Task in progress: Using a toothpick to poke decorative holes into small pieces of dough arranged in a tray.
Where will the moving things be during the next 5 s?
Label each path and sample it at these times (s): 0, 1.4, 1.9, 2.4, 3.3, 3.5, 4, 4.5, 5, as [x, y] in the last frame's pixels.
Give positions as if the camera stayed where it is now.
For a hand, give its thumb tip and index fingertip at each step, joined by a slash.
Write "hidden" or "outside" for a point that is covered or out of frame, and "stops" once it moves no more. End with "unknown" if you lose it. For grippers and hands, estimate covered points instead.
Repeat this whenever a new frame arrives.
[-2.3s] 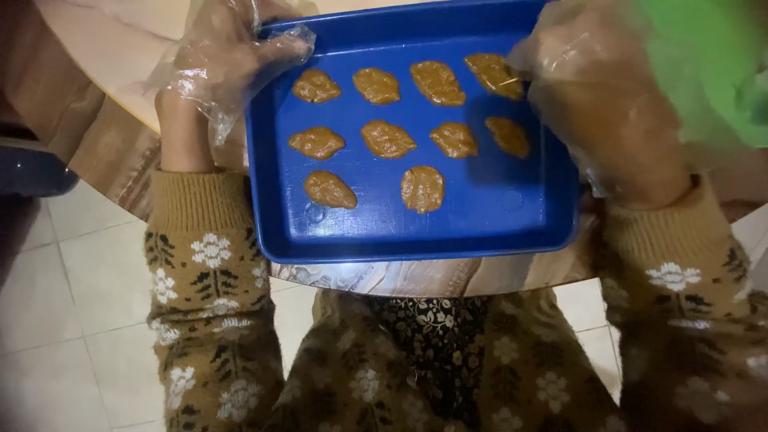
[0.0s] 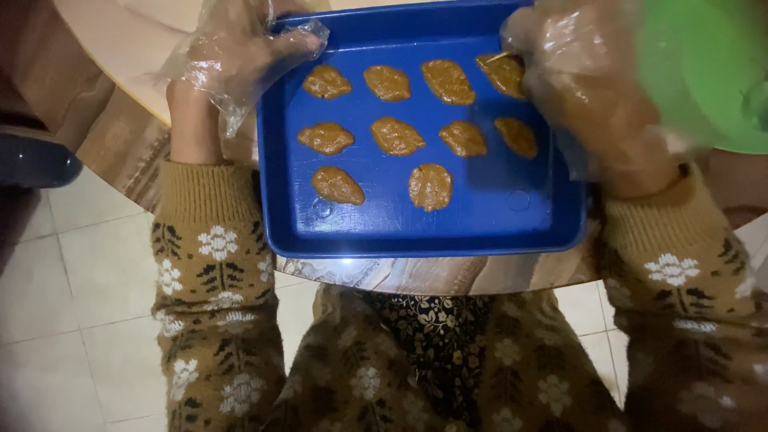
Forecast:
wooden toothpick: [497, 56] [501, 71] [511, 84] [522, 69] [437, 77] [439, 78] [447, 82] [454, 90] [462, 96]
left hand: [319, 37]/outside [317, 40]/outside [317, 42]/[303, 4] [321, 38]/outside [317, 38]/outside [319, 37]/[298, 1] [317, 37]/[296, 2] [320, 37]/outside [318, 40]/outside
right hand: [573, 19]/[565, 18] [556, 50]/[537, 66] [579, 40]/[587, 60] [548, 39]/[557, 32] [476, 60]/[454, 68] [491, 48]/[480, 54] [489, 60]/[472, 78] [511, 83]/[471, 87] [510, 68]/[486, 83]

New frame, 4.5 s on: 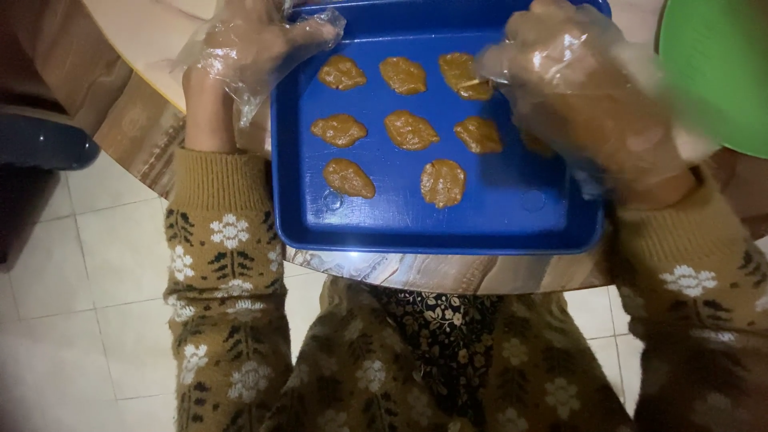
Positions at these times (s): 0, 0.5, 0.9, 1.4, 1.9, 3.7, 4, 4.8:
wooden toothpick: [473, 83] [481, 89] [480, 93] [494, 93] [475, 53] [467, 57] [472, 54] [483, 56]
right hand: [532, 77]/[490, 80] [533, 62]/[506, 77] [538, 77]/[529, 98] [540, 65]/[523, 82] [495, 53]/[501, 63] [569, 4]/[576, 5] [545, 11]/[544, 20] [560, 17]/[526, 26]

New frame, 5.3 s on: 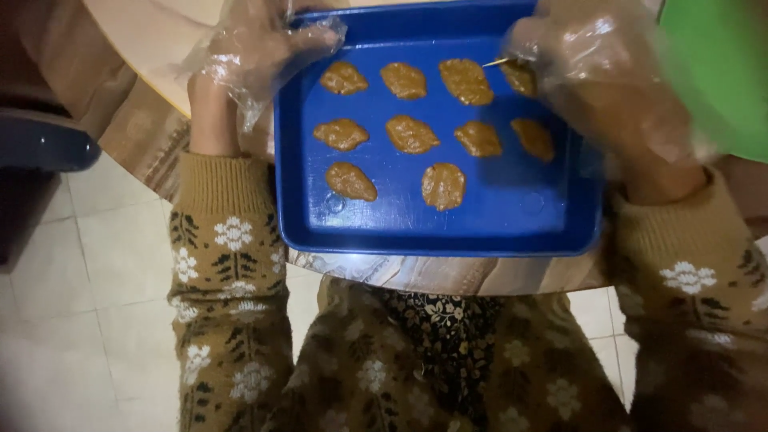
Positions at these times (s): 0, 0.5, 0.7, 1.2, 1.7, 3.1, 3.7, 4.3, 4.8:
wooden toothpick: [494, 62] [497, 78] [495, 80] [505, 82] [513, 88] [486, 74] [469, 61] [456, 67] [452, 65]
left hand: [340, 34]/outside [340, 37]/outside [338, 35]/outside [338, 34]/outside [339, 35]/outside [338, 35]/outside [336, 33]/[328, 8] stops
right hand: [544, 27]/[528, 50] [549, 36]/[524, 61] [550, 51]/[528, 68] [536, 49]/[534, 71] [581, 78]/[560, 51] [555, 42]/[529, 56] [543, 65]/[511, 75] [505, 70]/[473, 57] [498, 62]/[466, 52]

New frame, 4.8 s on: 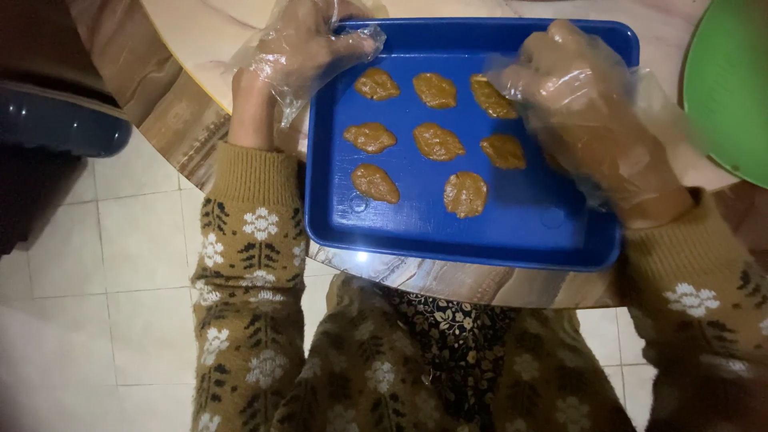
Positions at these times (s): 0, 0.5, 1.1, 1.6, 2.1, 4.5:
wooden toothpick: [482, 79] [478, 77] [489, 84] [499, 89] [511, 93] hidden
left hand: [373, 41]/[367, 16] [374, 41]/[369, 18] [376, 41]/[371, 13] [375, 41]/[363, 2] [377, 39]/[372, 18] [380, 43]/[385, 27]
right hand: [527, 79]/[497, 68] [514, 80]/[491, 71] [536, 79]/[491, 74] [546, 77]/[508, 83] [546, 90]/[521, 82] [550, 83]/[512, 83]

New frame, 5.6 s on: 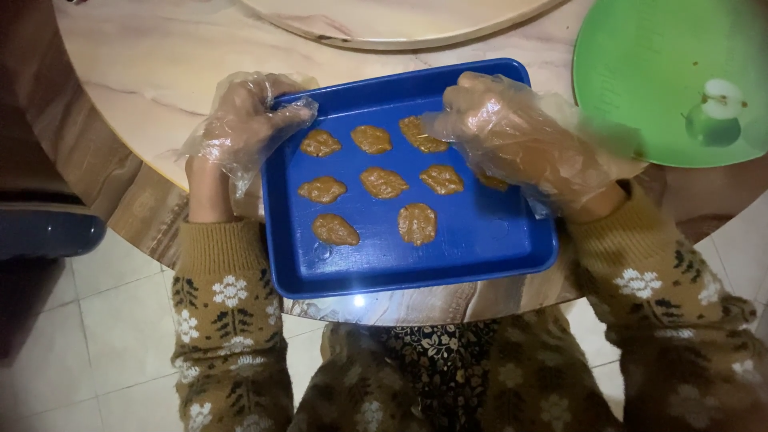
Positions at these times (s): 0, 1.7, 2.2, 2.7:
right hand: [461, 118]/[440, 130] [455, 136]/[428, 133] [461, 128]/[450, 130] [476, 113]/[475, 117]

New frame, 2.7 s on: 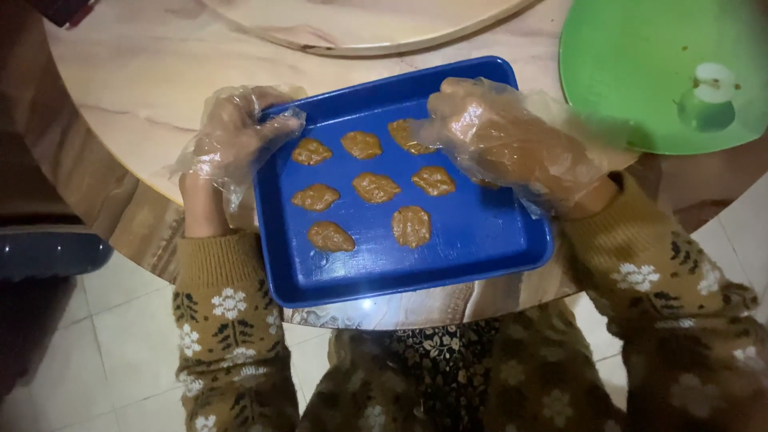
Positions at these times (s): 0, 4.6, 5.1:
right hand: [462, 114]/[461, 119] [527, 185]/[524, 176] [495, 180]/[479, 154]

